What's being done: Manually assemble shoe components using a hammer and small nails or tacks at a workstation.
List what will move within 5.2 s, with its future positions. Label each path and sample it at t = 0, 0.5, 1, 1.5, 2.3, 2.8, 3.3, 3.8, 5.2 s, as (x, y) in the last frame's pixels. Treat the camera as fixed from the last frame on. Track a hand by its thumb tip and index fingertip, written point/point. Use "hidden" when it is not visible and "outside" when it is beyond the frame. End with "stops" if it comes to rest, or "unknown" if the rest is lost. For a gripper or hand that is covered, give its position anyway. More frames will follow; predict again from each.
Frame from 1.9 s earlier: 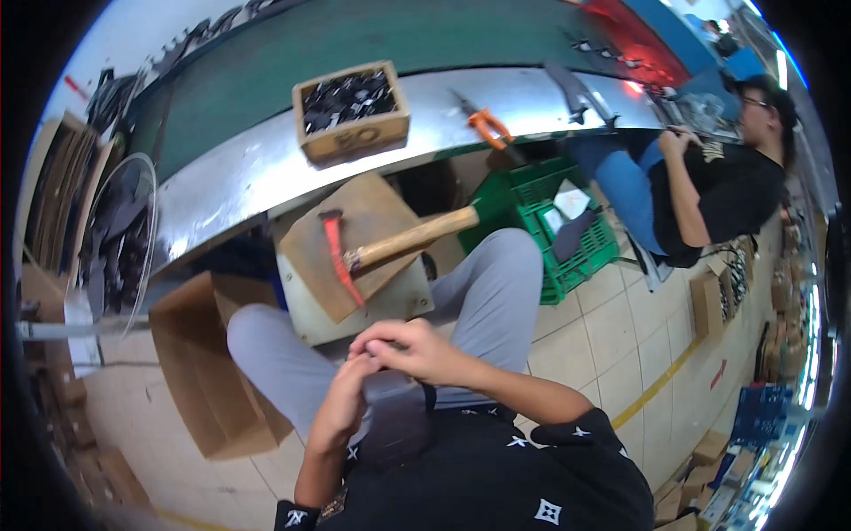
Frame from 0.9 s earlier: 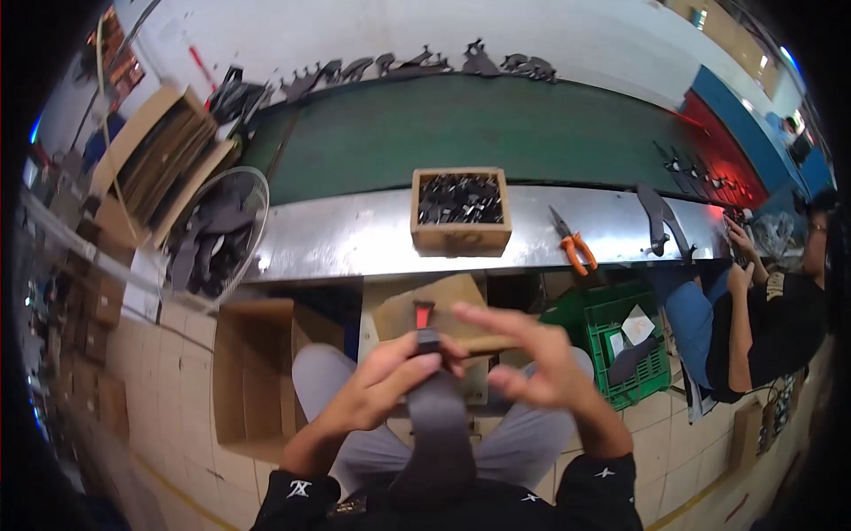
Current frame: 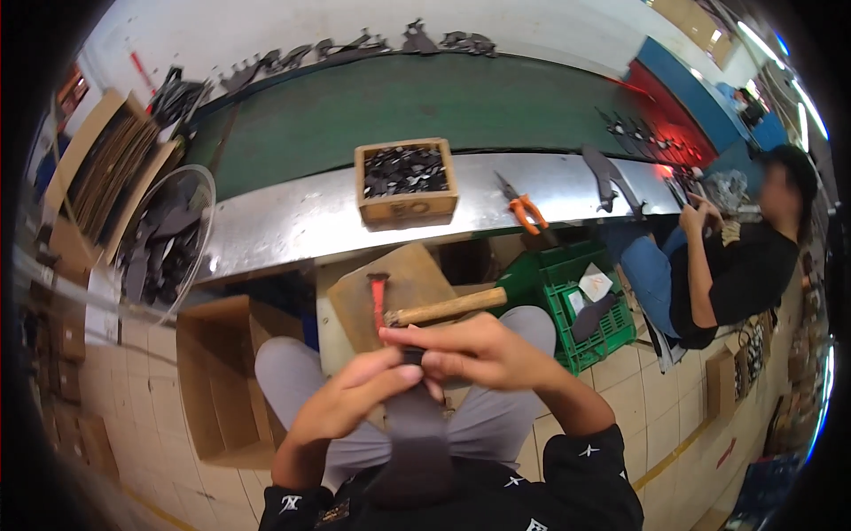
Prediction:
red-headed hammer with wooden handle: (419, 313) (419, 313) (419, 313) (496, 325) (517, 344) (501, 318) (432, 256) (420, 285) (419, 280)
dark gray heeled shoe sole: (415, 427) (128, 265) hidden hidden hidden hidden hidden hidden hidden
dark gray heeled shoe sole: (602, 175) (603, 173) (307, 300) (376, 338) (383, 333) (383, 333) (395, 329) (421, 346) (420, 347)
small black heel tip: hidden hidden hidden hidden hidden (445, 304) (386, 257) (393, 284) (389, 283)
left hand: (403, 361)/(422, 373) (141, 270)/(115, 284) (386, 329)/(394, 273) (388, 272)/(378, 240) (424, 170)/(425, 164) (435, 318)/(412, 319) (397, 271)/(384, 254) (401, 293)/(388, 280) (398, 297)/(392, 269)
right hand: (442, 349)/(412, 316) (607, 184)/(612, 188) (426, 309)/(407, 270) (528, 349)/(534, 339) (496, 335)/(489, 339) (458, 313)/(447, 288) (408, 267)/(407, 252) (410, 289)/(401, 268) (404, 296)/(408, 283)

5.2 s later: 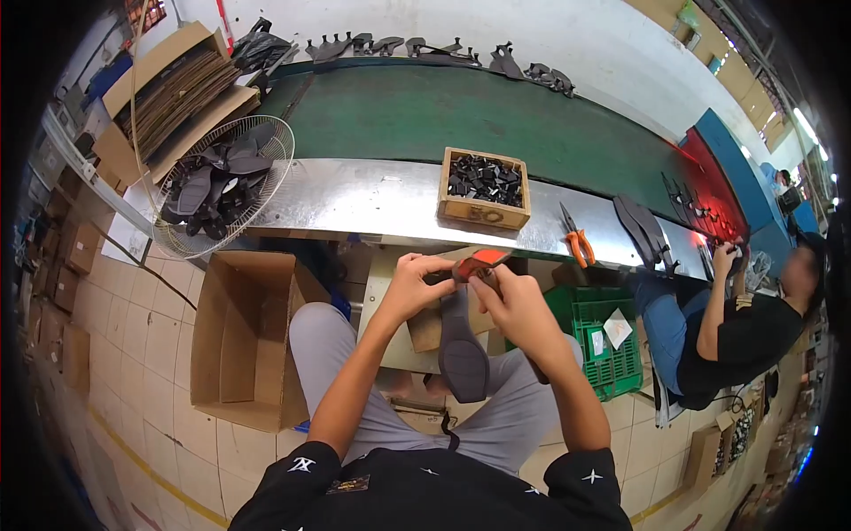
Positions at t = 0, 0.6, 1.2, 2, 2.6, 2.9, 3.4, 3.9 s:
red-headed hammer with wooden handle: (489, 276) (532, 292) (476, 319) (463, 322) (562, 274) (504, 305) (692, 289) (564, 261)
dark gray heeled shoe sole: (460, 342) (461, 342) (456, 445) (489, 505) (465, 373) (476, 336) (484, 335) (477, 346)
small black heel tip: (457, 273) (458, 274) (469, 378) (515, 442) (447, 290) (454, 283) (462, 273) hidden
left hand: (457, 290)/(457, 263) (454, 302)/(435, 238) (469, 401)/(460, 401) (497, 470)/(485, 468) (459, 317)/(455, 313) (454, 294)/(451, 271) (458, 309)/(453, 269) (463, 315)/(464, 300)
right hand: (477, 286)/(480, 277) (523, 280)/(518, 258) (463, 322)/(464, 294) (504, 368)/(500, 334) (556, 316)/(553, 309) (515, 346)/(519, 328) (602, 323)/(600, 305) (556, 289)/(559, 263)

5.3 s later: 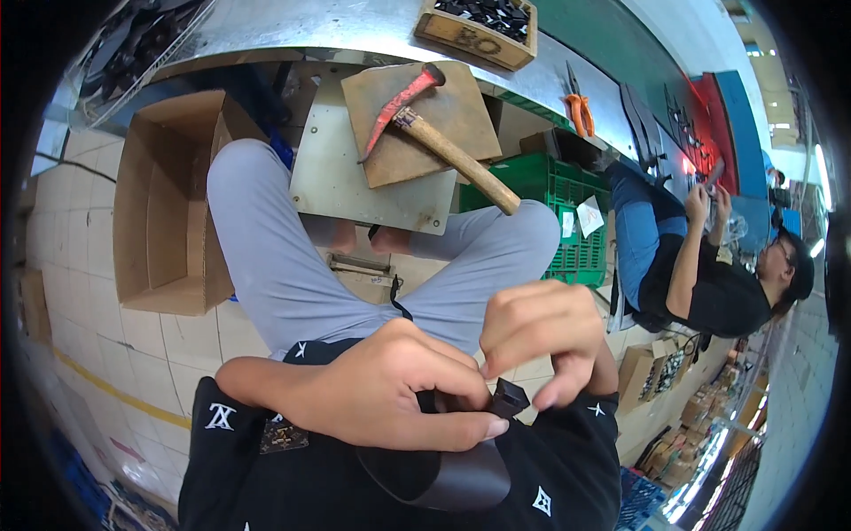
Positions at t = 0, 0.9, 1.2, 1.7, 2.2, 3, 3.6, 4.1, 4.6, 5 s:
dark gray heeled shoe sole: (452, 462) (445, 443) (444, 390) (436, 383) (413, 384) (420, 379) (411, 414) (117, 46) (154, 16) (306, 124)
small black heel tip: (511, 396) (496, 373) (495, 312) (484, 296) (472, 296) (477, 323) (483, 372) hidden hidden hidden
left hand: (483, 438)/(469, 425) (476, 400)/(452, 382) (476, 335)/(460, 322) (469, 321)/(449, 307) (459, 317)/(431, 303) (466, 341)/(454, 349) (455, 386)/(449, 373) unknown
right hand: (536, 421)/(495, 370) (484, 405)/(489, 355) (506, 305)/(509, 277) (513, 327)/(504, 304) (515, 308)/(516, 291) (494, 336)/(481, 297) (499, 377)/(489, 337) (648, 155)/(657, 163) (637, 122)/(638, 126) (436, 186)/(469, 131)

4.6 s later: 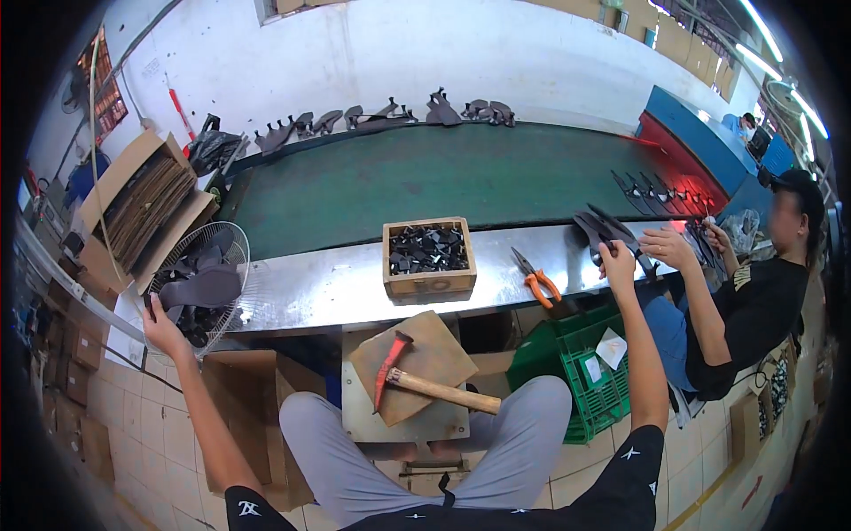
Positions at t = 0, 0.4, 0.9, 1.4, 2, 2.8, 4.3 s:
red-headed hammer with wooden handle: (423, 386) (423, 386) (494, 364) (420, 389) (421, 373) (418, 388) (418, 388)
dark gray heeled shoe sole: (197, 289) (332, 399) (434, 390) (452, 385) (452, 500) outside (441, 501)
dark gray heeled shoe sole: (598, 235) (588, 249) stops
small black heel tip: hidden hidden (395, 342) hidden hidden (445, 505) hidden
left hand: (148, 295)/(153, 298) (275, 319)/(285, 310) (391, 350)/(385, 339) (409, 374)/(393, 339) (427, 466)/(426, 462) (436, 526)/(432, 515) (452, 469)/(445, 467)
right hand: (597, 245)/(601, 246) (434, 411)/(435, 370) (490, 399)/(490, 390) (442, 411)/(443, 398) (457, 392)/(450, 365) (440, 517)/(432, 497) (464, 460)/(452, 446)

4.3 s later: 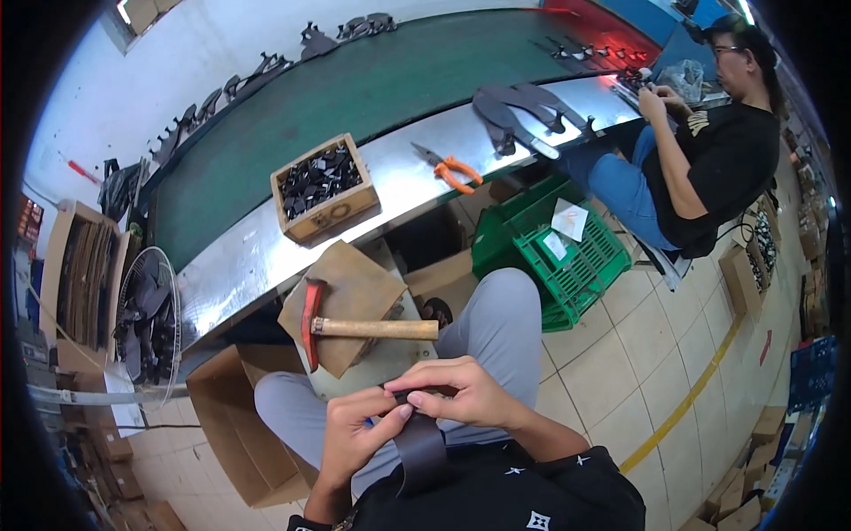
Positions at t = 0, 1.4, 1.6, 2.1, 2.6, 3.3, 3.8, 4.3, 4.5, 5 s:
red-headed hammer with wooden handle: (356, 328) (356, 328) (356, 328) (356, 328) (356, 328) (535, 293) (556, 312) (521, 289) (451, 292) (440, 301)
dark gray heeled shoe sole: (419, 445) (173, 288) (139, 314) hidden hidden hidden hidden hidden hidden hidden
dark gray heeled shoe sole: (507, 119) (507, 119) (500, 119) (533, 114) (385, 497) (319, 354) (326, 353) stops
small black heel tip: hidden hidden hidden hidden hidden hidden hidden (334, 207) (369, 300) (379, 332)
left hand: (407, 410)/(401, 409) (136, 351)/(149, 353) (119, 368)/(125, 379) (238, 393)/(235, 382) (364, 405)/(328, 365) (310, 303)/(272, 288) (320, 174)/(323, 173) (319, 209)/(334, 200) (346, 301)/(365, 287) (361, 340)/(384, 333)
right hand: (414, 399)/(396, 386) (503, 241)/(494, 234) (522, 156)/(536, 142) (557, 130)/(566, 127) (475, 493)/(408, 422) (498, 330)/(499, 319) (526, 317)/(519, 326) (471, 304)/(467, 289) (404, 318)/(399, 292) (384, 342)/(386, 325)

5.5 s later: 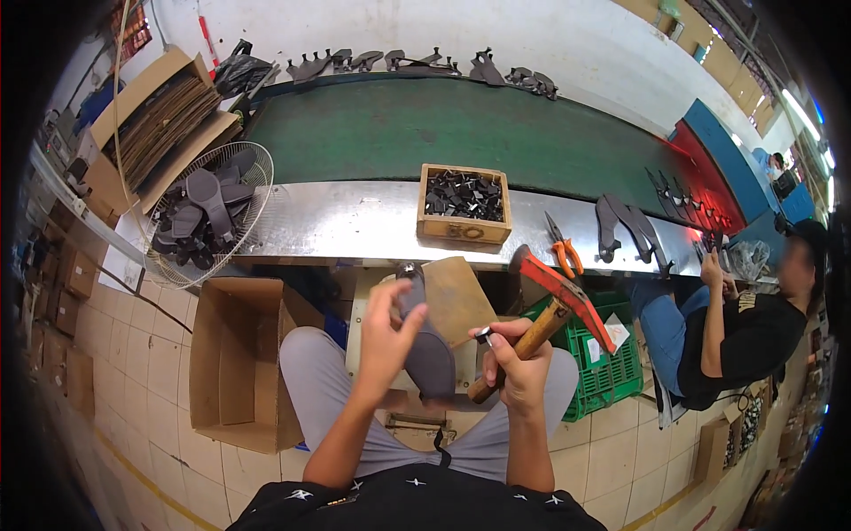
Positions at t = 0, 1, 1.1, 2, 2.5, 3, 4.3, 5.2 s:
red-headed hammer with wooden handle: (545, 321) (544, 330) (540, 333) (464, 266) (493, 287) (470, 263) (479, 289) (566, 311)
dark gray heeled shoe sole: (424, 339) (453, 323) (453, 323) (452, 350) (443, 345) (451, 351) stops
small black heel tip: (483, 336) (469, 343) (466, 344) (438, 288) (451, 321) (437, 287) stops
left hand: (425, 309)/(409, 282) (478, 363)/(464, 335) (478, 364)/(460, 336) (442, 299)/(432, 275) (459, 335)/(445, 303) (441, 304)/(431, 287) (440, 296)/(438, 280) (439, 310)/(404, 249)
right hand: (493, 339)/(494, 327) (490, 349)/(489, 333) (486, 351)/(484, 335) (446, 287)/(446, 278) (459, 313)/(455, 309) (446, 288)/(446, 279) (476, 309)/(472, 290) (518, 336)/(518, 297)

